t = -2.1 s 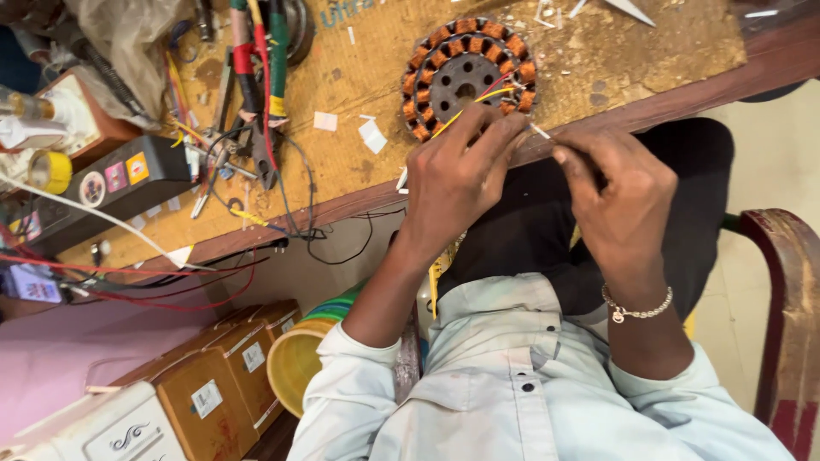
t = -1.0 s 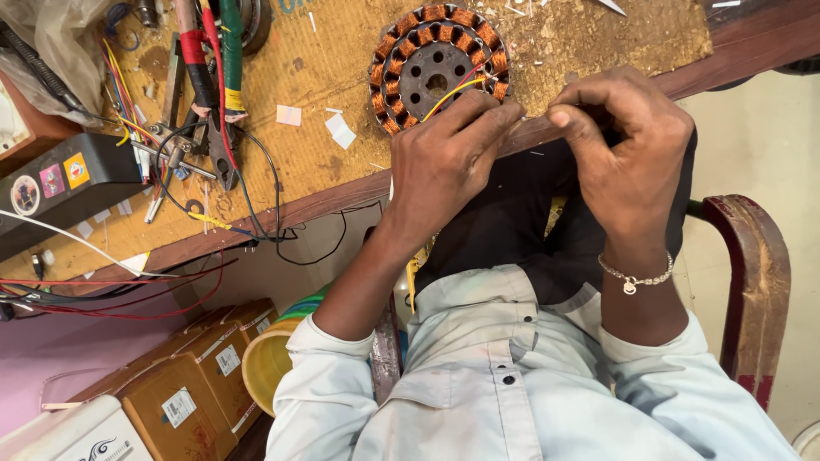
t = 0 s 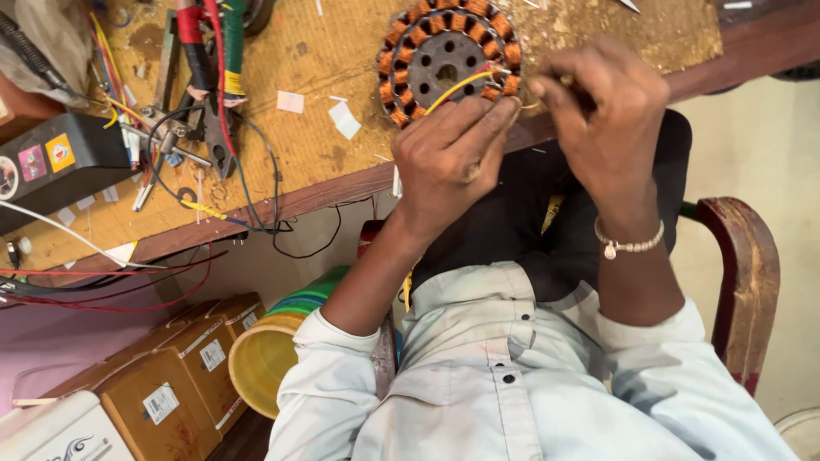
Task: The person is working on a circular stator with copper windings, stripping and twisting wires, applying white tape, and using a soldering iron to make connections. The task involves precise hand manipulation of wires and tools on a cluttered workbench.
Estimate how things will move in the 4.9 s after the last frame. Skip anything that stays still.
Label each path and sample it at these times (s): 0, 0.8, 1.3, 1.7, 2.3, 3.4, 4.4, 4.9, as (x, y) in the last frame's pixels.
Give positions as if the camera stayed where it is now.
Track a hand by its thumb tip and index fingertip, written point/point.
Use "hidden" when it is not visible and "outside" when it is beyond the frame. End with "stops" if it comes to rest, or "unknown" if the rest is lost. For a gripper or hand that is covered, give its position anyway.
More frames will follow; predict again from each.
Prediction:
colored lead wires with white sleeves: (438, 100) (439, 99) (439, 99) (434, 93) (434, 107) (449, 99) (463, 87) (473, 88)
left hand: (507, 120)/(516, 99) (504, 119)/(510, 100) (499, 120)/(507, 99) (505, 116)/(504, 96) (507, 126)/(498, 104) (515, 118)/(507, 101) (516, 121)/(514, 107) (517, 110)/(506, 116)
right hand: (536, 80)/(550, 75) (539, 86)/(550, 77) (519, 116)/(532, 102) (522, 119)/(532, 106) (537, 74)/(542, 72) (525, 100)/(532, 94) (537, 130)/(546, 118) (592, 92)/(578, 96)

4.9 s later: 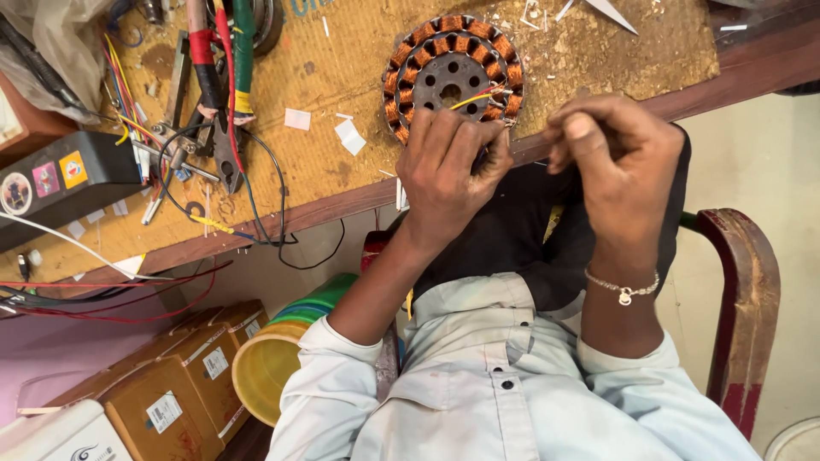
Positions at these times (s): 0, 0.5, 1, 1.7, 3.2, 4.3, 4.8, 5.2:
left hand: (501, 127)/(490, 132) (514, 128)/(497, 136) (514, 134)/(497, 142) (512, 133)/(497, 141) (506, 134)/(502, 120) (503, 141)/(506, 121) (500, 142)/(498, 128) (497, 137)/(492, 128)
right hand: (571, 112)/(559, 114) (534, 123)/(532, 117) (530, 130)/(537, 131) (528, 131)/(528, 126) (520, 130)/(535, 125) (539, 127)/(540, 138) (521, 123)/(523, 127) (549, 118)/(536, 116)

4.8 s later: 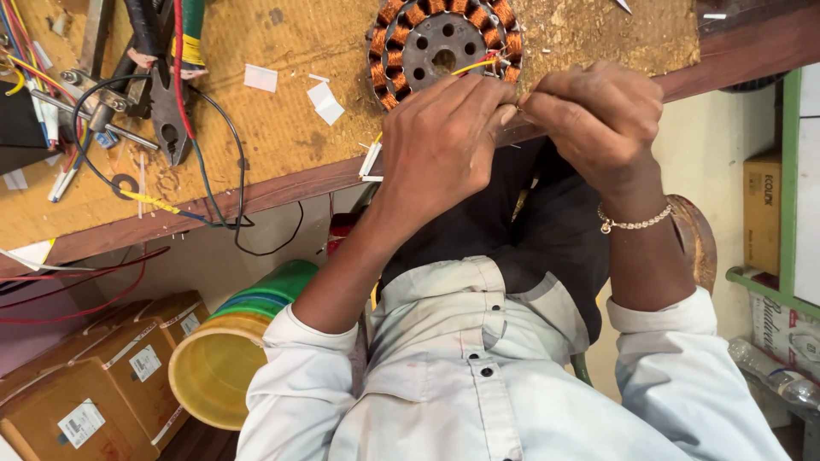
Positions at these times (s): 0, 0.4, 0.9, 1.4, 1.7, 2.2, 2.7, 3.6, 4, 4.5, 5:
colored lead wires with white sleeves: (461, 70) (446, 70) (454, 69) (450, 65) (441, 71) (447, 68) (460, 63) (469, 61) (449, 62) (490, 55) (489, 58)
right hand: (527, 93)/(531, 97) (560, 88)/(545, 86) (528, 92)/(532, 94) (514, 97)/(535, 85) (545, 81)/(551, 84) (544, 97)/(541, 95) (548, 83)/(538, 73) (555, 96)/(546, 84) (532, 103)/(530, 123) (545, 118)/(546, 80) (543, 98)/(539, 90)

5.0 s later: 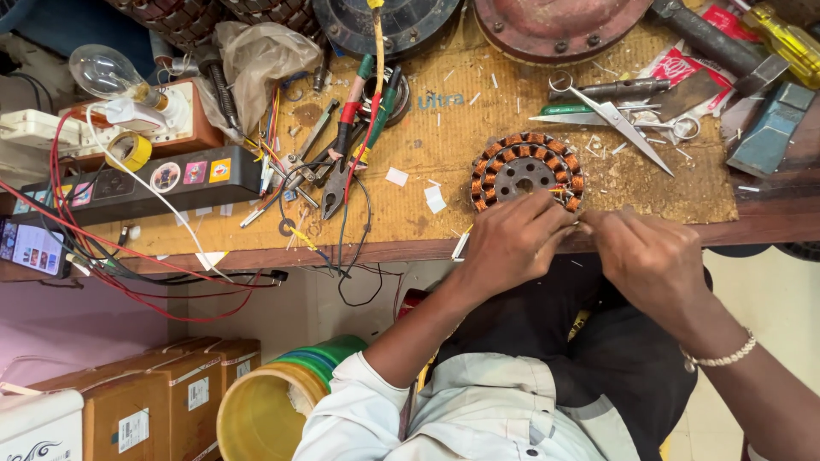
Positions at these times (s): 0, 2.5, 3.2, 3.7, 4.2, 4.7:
steel scissors: (611, 114) (672, 186) (660, 296) (581, 322) (527, 286) (586, 302)
colored lead wires with white sleeves: (556, 192) (547, 194) (481, 230) (517, 206) (517, 206) (562, 194)
left hand: (563, 233)/(565, 219) (568, 237)/(572, 214) (569, 225)/(581, 216) (568, 283)/(562, 237) (519, 268)/(529, 261) (563, 233)/(569, 211)
right hand: (595, 228)/(593, 221) (671, 172)/(684, 176) (653, 319)/(630, 304) (599, 340)/(557, 344) (542, 330)/(550, 307) (553, 353)/(572, 319)

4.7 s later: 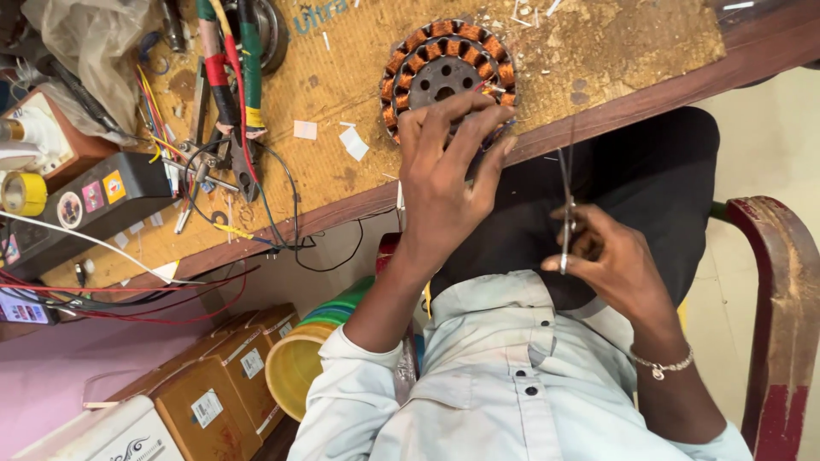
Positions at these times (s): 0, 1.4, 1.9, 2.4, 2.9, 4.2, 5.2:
steel scissors: (568, 202) (543, 171) (517, 195) (520, 194) (510, 195) (528, 163) (578, 195)
colored lead wires with white sleeves: (489, 92) (467, 97) (488, 96) (489, 96) hidden (451, 117) (392, 182)
left hand: (506, 141)/(503, 114) (511, 139)/(513, 118) (493, 106)/(489, 80) (494, 112)/(482, 75) (491, 114)/(485, 87) (493, 132)/(495, 122) (493, 84)/(487, 65)
right hand: (545, 264)/(562, 219) (538, 231)/(557, 193) (503, 276)/(505, 224) (505, 269)/(508, 222) (499, 262)/(510, 222) (518, 224)/(550, 192) (551, 240)/(562, 191)

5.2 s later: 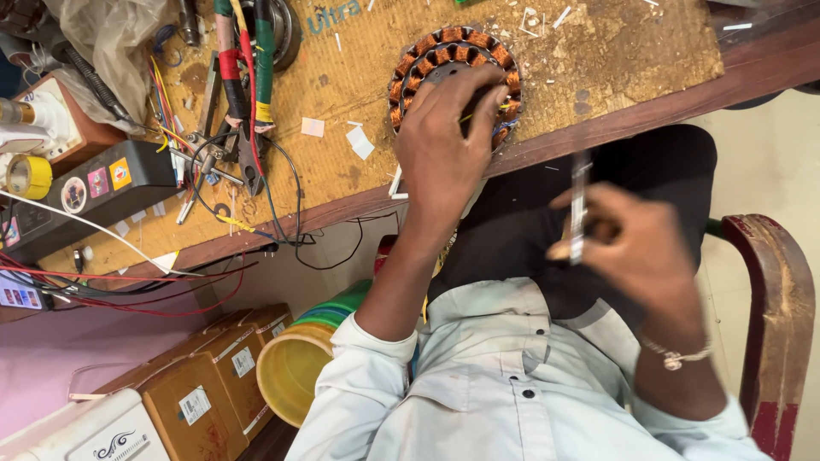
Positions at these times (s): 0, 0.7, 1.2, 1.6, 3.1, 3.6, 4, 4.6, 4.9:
steel scissors: (579, 205) (549, 124) (548, 125) (548, 125) hidden hidden hidden hidden hidden
colored lead wires with white sleeves: (397, 182) (400, 175) (399, 174) (398, 173) (435, 138) (372, 138) (397, 130) (407, 138) (406, 141)
left hand: (503, 91)/(498, 72) (509, 95)/(509, 80) (510, 94)/(509, 79) (508, 95)/(511, 77) (399, 195)/(377, 165) (366, 152)/(345, 139) (377, 155)/(361, 137) (385, 154)/(367, 144) (382, 157)/(372, 147)
right hand: (550, 248)/(563, 201) (549, 209)/(594, 157) (548, 210)/(587, 159) (550, 209)/(586, 157) unknown

